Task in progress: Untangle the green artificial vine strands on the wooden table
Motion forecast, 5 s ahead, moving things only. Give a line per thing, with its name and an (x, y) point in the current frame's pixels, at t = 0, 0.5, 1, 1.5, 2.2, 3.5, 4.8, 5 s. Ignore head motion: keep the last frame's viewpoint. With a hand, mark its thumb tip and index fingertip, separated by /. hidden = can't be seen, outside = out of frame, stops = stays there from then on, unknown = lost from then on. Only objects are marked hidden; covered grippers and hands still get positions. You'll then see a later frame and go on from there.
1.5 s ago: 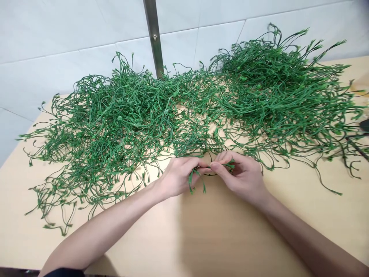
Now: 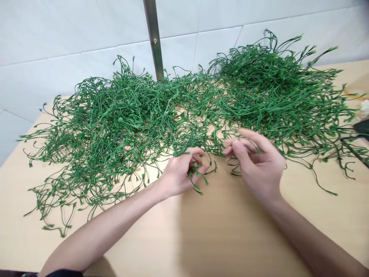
left hand: (204, 168)/(202, 160) (205, 172)/(184, 162) (210, 171)/(199, 168) (205, 166)/(206, 165) (209, 170)/(206, 161) (200, 168)/(205, 164) (204, 170)/(207, 167) (204, 170)/(207, 167)
right hand: (232, 145)/(237, 135) (210, 168)/(206, 155) (215, 159)/(214, 162) (221, 157)/(221, 165) (211, 163)/(220, 169) (208, 167)/(206, 163) (209, 162)/(211, 166) (208, 163)/(209, 166)

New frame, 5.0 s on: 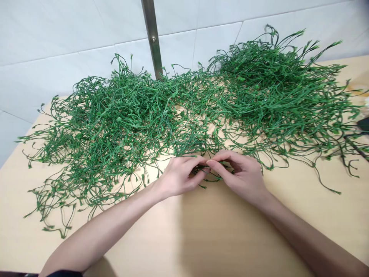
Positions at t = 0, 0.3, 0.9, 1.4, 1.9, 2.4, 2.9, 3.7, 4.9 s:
left hand: (204, 169)/(208, 166) (204, 169)/(207, 167) (201, 170)/(204, 170) (200, 171)/(202, 170) (204, 169)/(207, 167) (206, 165)/(208, 162) (205, 165)/(208, 162) (202, 164)/(207, 162) (203, 161)/(204, 157)
right hand: (208, 162)/(210, 165) (208, 162)/(209, 166) (206, 164)/(208, 167) (205, 165)/(207, 169) (207, 172)/(208, 167) (214, 160)/(212, 157) (215, 158)/(212, 157) (206, 165)/(205, 160) (214, 157)/(216, 151)

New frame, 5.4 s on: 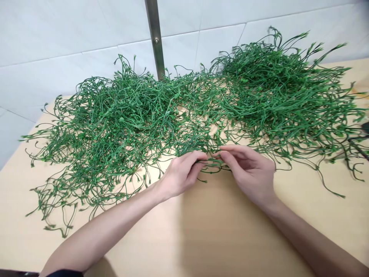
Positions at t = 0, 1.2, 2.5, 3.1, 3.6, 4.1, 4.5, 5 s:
left hand: (203, 163)/(207, 161) (201, 169)/(202, 172) (207, 166)/(209, 165) (208, 170)/(206, 163) (201, 168)/(205, 166) (204, 168)/(206, 164) stops
right hand: (220, 154)/(219, 149) (218, 157)/(219, 152) (212, 168)/(213, 161) (216, 160)/(219, 162) (210, 168)/(213, 159) (214, 169)/(210, 151) (216, 166)/(210, 151) (216, 165)/(209, 155)

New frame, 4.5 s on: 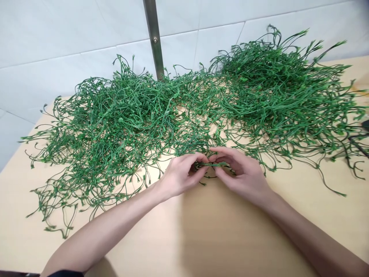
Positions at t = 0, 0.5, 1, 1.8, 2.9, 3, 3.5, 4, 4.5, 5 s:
right hand: (217, 166)/(209, 151) (216, 165)/(209, 155) (217, 162)/(212, 159) (213, 163)/(217, 166) (212, 164)/(214, 166) (212, 163)/(214, 166) (212, 164)/(214, 166) (213, 163)/(212, 162) stops

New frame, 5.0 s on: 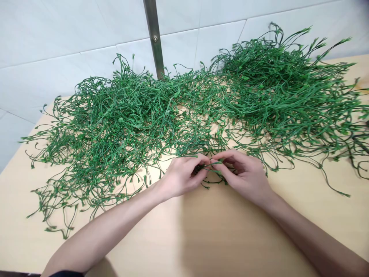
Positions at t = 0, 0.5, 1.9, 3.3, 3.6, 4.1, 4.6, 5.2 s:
left hand: (204, 169)/(210, 165) (204, 169)/(209, 166) (204, 170)/(209, 167) (206, 170)/(209, 169) (206, 166)/(207, 161) (208, 164)/(202, 158) (207, 162)/(202, 161) (207, 166)/(203, 160)
right hand: (214, 163)/(212, 161) (214, 164)/(211, 162) (213, 165)/(210, 163) (214, 166)/(209, 163) (213, 161)/(209, 160) (221, 153)/(226, 163) (220, 156)/(221, 148) (218, 161)/(213, 162)

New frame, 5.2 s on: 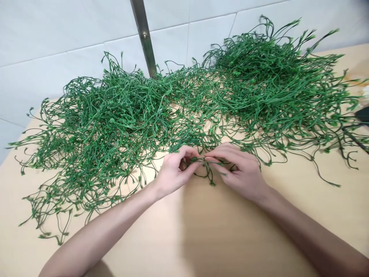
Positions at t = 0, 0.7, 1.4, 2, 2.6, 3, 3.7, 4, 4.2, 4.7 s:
green artificial vine sprig: (203, 163) (207, 165) (203, 169) (199, 170) (198, 174) (197, 173) (198, 172) (198, 172) (199, 173) (199, 175)
left hand: (201, 164)/(197, 158) (209, 169)/(198, 163) (201, 160)/(202, 160) (208, 170)/(202, 161) (203, 163)/(201, 167) (204, 163)/(202, 168) (207, 165)/(203, 166) (202, 160)/(202, 165) (202, 161)/(202, 166) (203, 163)/(201, 170)
right hand: (211, 159)/(206, 160) (211, 159)/(211, 166) (205, 166)/(207, 154) (210, 162)/(211, 168) (206, 169)/(201, 162) (209, 167)/(203, 162) (209, 160)/(218, 177) (207, 169)/(203, 165) (209, 169)/(204, 168) (204, 172)/(204, 173)

